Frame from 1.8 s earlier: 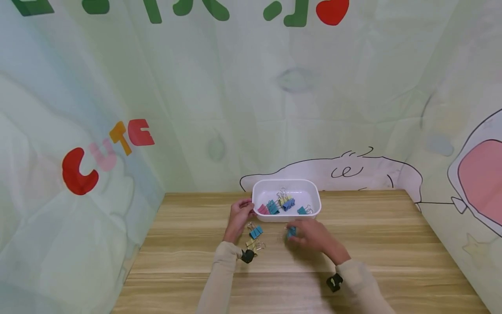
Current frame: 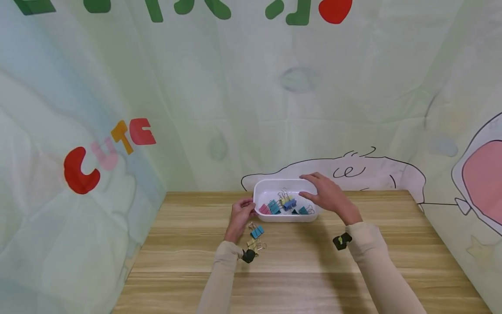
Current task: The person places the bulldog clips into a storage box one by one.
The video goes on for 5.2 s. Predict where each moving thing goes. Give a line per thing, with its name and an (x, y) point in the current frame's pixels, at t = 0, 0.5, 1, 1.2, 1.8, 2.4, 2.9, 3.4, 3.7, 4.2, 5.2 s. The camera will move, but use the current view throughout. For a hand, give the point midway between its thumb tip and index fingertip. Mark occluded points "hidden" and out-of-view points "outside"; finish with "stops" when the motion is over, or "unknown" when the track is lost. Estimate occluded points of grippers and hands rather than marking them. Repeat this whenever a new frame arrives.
yellow bulldog clip: (253, 246) (253, 246) (253, 246) (253, 246) (253, 246) (253, 246) (253, 246) (253, 246) (253, 246) (253, 250) (256, 231)
left hand: (245, 201) (245, 201) (245, 201) (245, 202) (245, 201) (245, 201) (239, 201) (236, 215) (239, 232) (248, 246) (249, 230)
right hand: (290, 186) (297, 190) (309, 192) (311, 194) stops

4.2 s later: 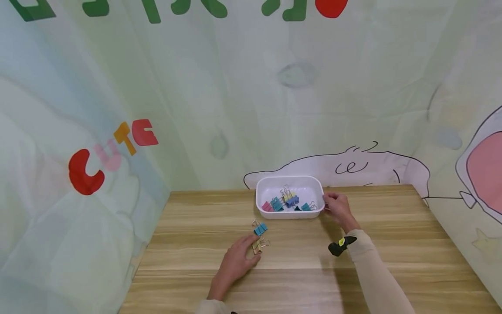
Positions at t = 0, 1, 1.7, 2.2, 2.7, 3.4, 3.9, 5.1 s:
yellow bulldog clip: (256, 247) (258, 229) (262, 189) (265, 184) (267, 197) stops
left hand: (251, 244) (252, 228) (258, 190) (260, 182) (255, 190) (248, 223) (254, 228) (261, 220)

